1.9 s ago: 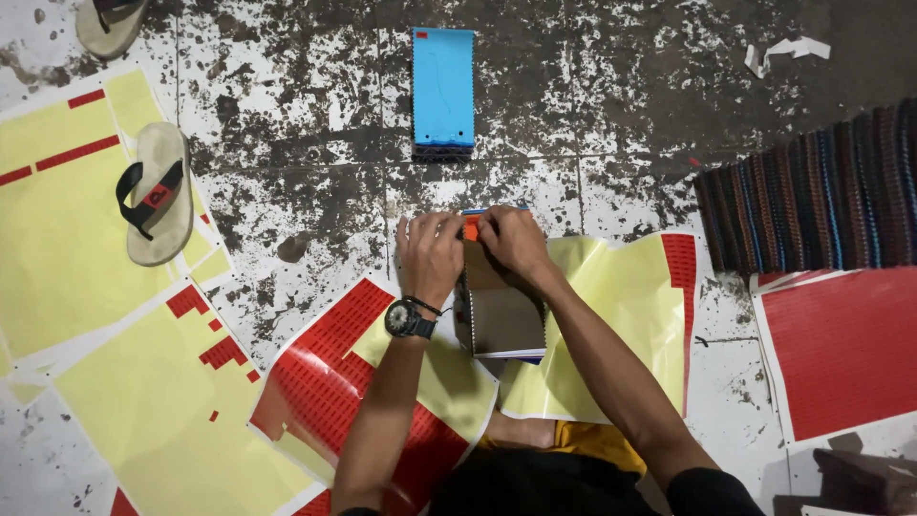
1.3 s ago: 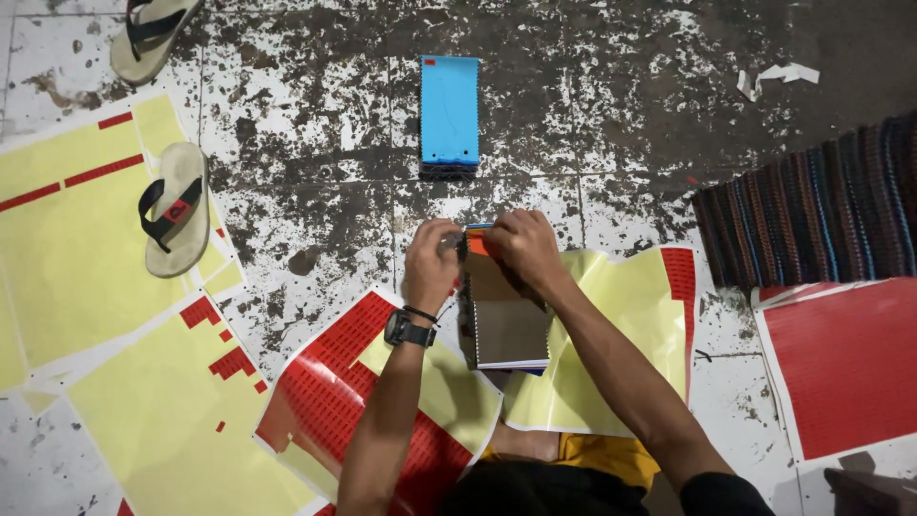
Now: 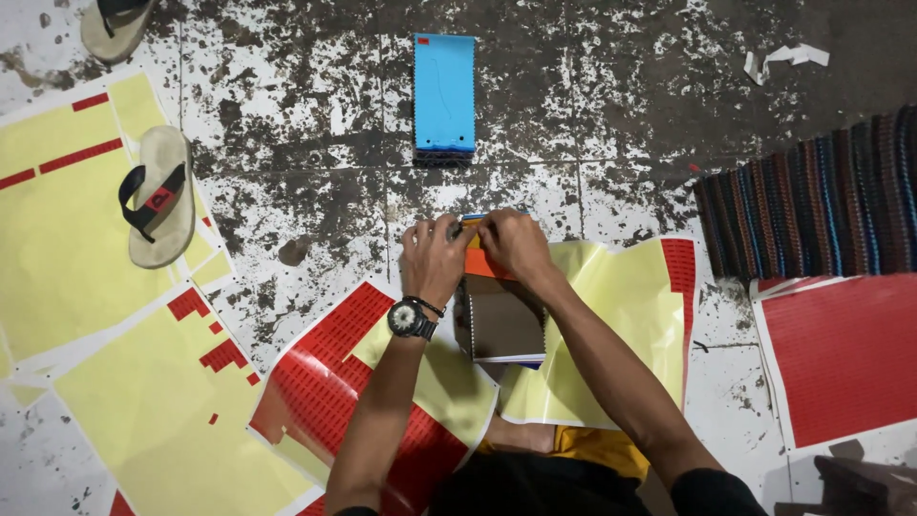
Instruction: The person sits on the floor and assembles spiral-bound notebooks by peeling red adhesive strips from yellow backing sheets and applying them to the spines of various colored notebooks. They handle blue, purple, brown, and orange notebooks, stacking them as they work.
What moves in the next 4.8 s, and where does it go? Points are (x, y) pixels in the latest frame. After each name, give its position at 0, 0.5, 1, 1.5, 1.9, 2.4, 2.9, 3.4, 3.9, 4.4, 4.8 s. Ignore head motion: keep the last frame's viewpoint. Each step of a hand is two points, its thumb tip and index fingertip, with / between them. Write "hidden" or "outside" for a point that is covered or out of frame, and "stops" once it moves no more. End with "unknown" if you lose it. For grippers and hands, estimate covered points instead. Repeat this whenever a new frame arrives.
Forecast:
left hand: (459, 238)/(474, 229) (437, 245)/(447, 219) (459, 242)/(463, 214) (449, 247)/(466, 235) (456, 243)/(472, 234) (439, 242)/(449, 221) (477, 222)/(479, 212) (463, 220)/(465, 213) (452, 241)/(464, 236) (455, 244)/(466, 238) (439, 239)/(452, 228)
right hand: (485, 237)/(485, 230) (497, 240)/(499, 243) (480, 256)/(479, 253) (480, 234)/(479, 234) (491, 231)/(492, 215) (491, 270)/(493, 262) (485, 261)/(482, 262) (488, 259)/(483, 256) (481, 236)/(478, 233) (499, 242)/(490, 211) (492, 233)/(494, 231)

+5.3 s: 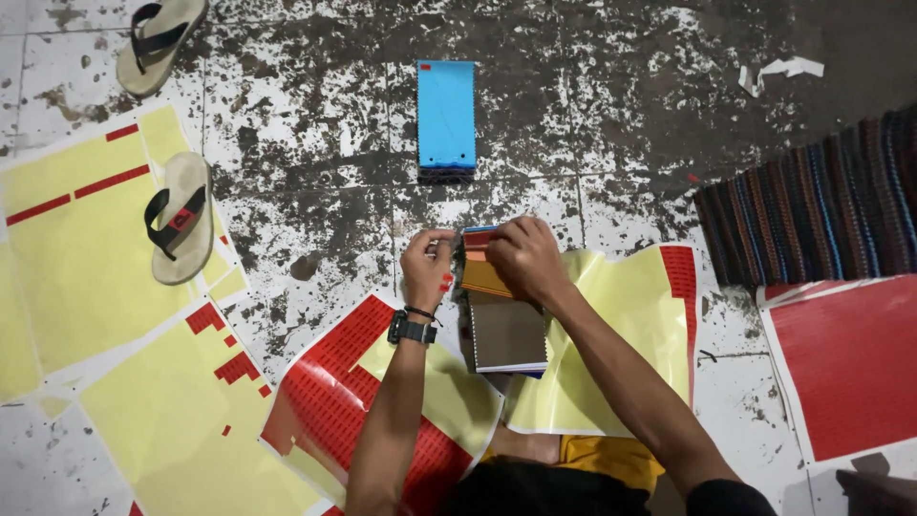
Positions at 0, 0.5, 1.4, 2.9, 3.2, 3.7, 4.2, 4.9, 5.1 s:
left hand: (443, 246)/(454, 234) (469, 223)/(475, 223) (455, 250)/(470, 244) (458, 221)/(466, 216) (432, 229)/(439, 215) (453, 248)/(471, 242) (441, 252)/(454, 241) (460, 239)/(478, 229) (461, 239)/(472, 229)
right hand: (489, 252)/(489, 250) (480, 278)/(477, 274) (482, 248)/(484, 249) (481, 277)/(478, 279) (482, 251)/(480, 250) (477, 247)/(479, 248) (497, 238)/(496, 236) (494, 287)/(479, 250) (492, 252)/(492, 232)

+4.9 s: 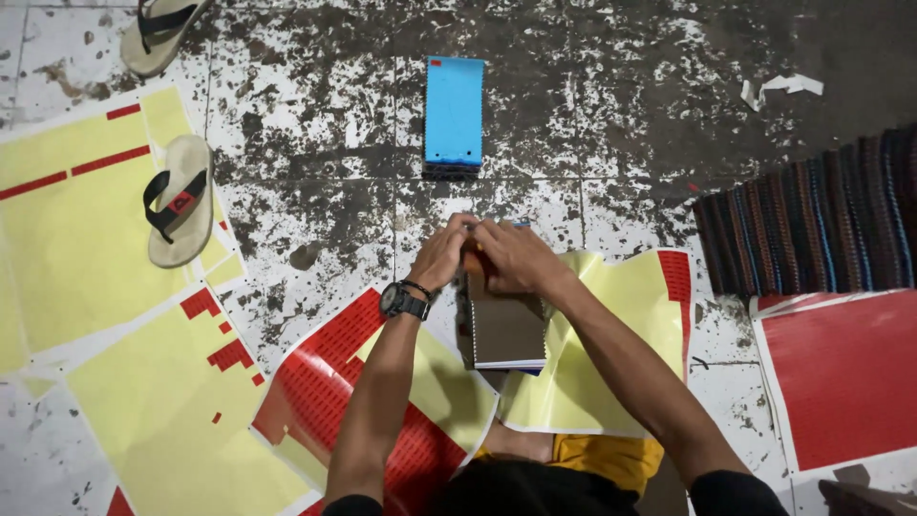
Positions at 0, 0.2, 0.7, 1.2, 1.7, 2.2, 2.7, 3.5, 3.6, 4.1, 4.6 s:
multicolored swatch notebook: (506, 301) (505, 301) (504, 299) (505, 300) (477, 289) stops
yellow backing sheet with red stickers: (605, 343) (605, 343) (605, 343) (605, 343) (585, 352) (585, 375) (581, 373) (588, 377) (589, 378) (594, 377) (600, 376)
left hand: (466, 234)/(484, 225) (467, 233)/(478, 224) (464, 239)/(465, 240) (489, 265)/(483, 243) (662, 339)/(676, 314) (656, 378)/(654, 338) (662, 367)/(671, 348) (672, 348)/(669, 337) (672, 351)/(670, 328) (677, 356)/(665, 317) (673, 353)/(662, 313)
right hand: (495, 284)/(483, 246) (496, 249)/(497, 229) (520, 305)/(512, 286) (509, 384)/(508, 353) (631, 392)/(656, 363) (686, 355)/(703, 351) (671, 355)/(683, 354) (669, 350)/(678, 347) (664, 350)/(672, 347) (681, 352)/(673, 350) (674, 354)/(674, 353)

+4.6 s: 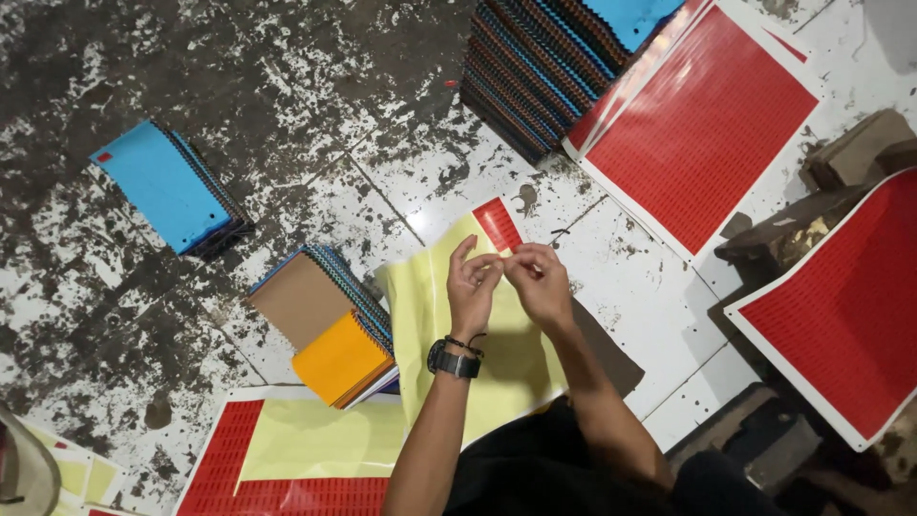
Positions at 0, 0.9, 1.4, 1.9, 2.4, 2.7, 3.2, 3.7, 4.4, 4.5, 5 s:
left hand: (500, 267)/(472, 236) (495, 260)/(460, 223) (492, 261)/(459, 230) (486, 260)/(464, 229) (489, 261)/(459, 229) (490, 255)/(463, 228) (477, 249)/(448, 229) (434, 245)/(427, 227) (443, 246)/(436, 228) (426, 250)/(419, 232) (280, 320)/(308, 296)
right hand: (505, 264)/(507, 261) (521, 255)/(503, 258) (498, 250)/(509, 239) (498, 249)/(512, 236) (497, 256)/(500, 249) (499, 245)/(509, 230) (494, 237)/(497, 237) (454, 285)/(466, 277) (490, 235)/(495, 232) (479, 242)/(489, 239) (360, 303)/(359, 290)

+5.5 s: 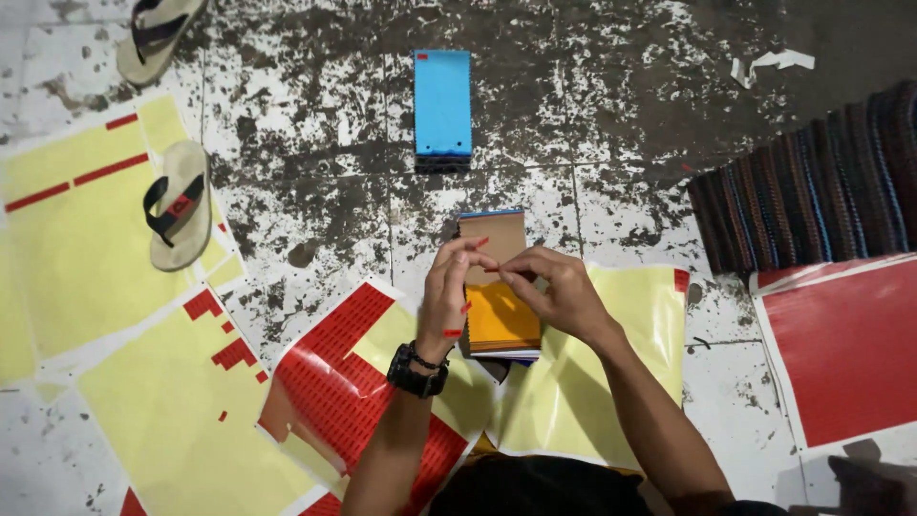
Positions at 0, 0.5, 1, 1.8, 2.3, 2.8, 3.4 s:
left hand: (463, 250)/(496, 262) (448, 251)/(453, 237) (452, 251)/(464, 231) (445, 244)/(452, 217) (454, 248)/(460, 215) (454, 245)/(459, 216) (441, 239)/(450, 210)
right hand: (506, 276)/(500, 272) (472, 238)/(470, 237) (473, 233)/(473, 235) (477, 272)/(476, 255) (473, 241)/(474, 238) (473, 231)/(476, 236) (480, 223)/(480, 228)

